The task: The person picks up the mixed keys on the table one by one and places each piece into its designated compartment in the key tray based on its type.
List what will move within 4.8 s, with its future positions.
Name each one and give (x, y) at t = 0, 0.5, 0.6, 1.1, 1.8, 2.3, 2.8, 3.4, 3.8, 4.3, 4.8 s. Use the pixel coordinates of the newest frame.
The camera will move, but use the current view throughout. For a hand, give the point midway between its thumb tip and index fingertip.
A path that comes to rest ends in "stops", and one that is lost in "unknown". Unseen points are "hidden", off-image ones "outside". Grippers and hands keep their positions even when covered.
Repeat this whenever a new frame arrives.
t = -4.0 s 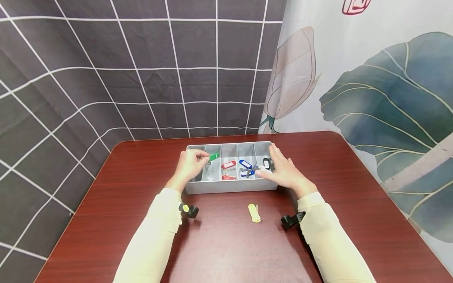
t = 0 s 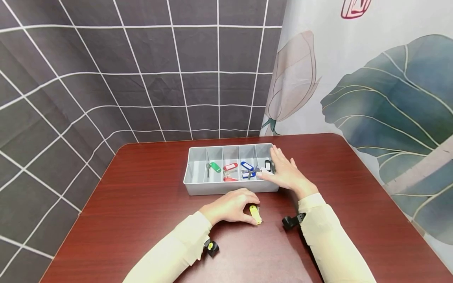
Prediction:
key with yellow tag: (256, 215) (255, 215) (256, 215) (256, 215) (256, 216) (256, 215) (254, 207) (247, 196) (241, 184) (222, 164) (202, 157)
left hand: (261, 215) (260, 217) (259, 217) (255, 217) (252, 219) (253, 219) (253, 210) (247, 199) (240, 186) (220, 166) (200, 159)

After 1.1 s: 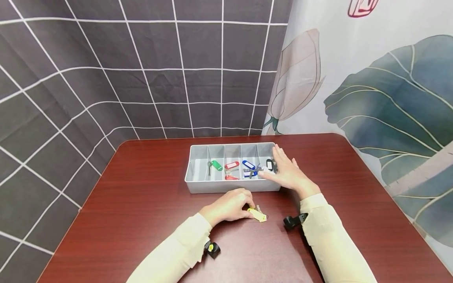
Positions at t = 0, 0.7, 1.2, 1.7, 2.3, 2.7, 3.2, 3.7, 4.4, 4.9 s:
key with yellow tag: (258, 215) (257, 216) (258, 214) (256, 206) (249, 196) (243, 183) (224, 163) (205, 155) (192, 157) (198, 166)
left hand: (256, 216) (253, 218) (254, 219) (254, 209) (249, 199) (242, 185) (223, 165) (202, 157) (189, 157) (196, 164)

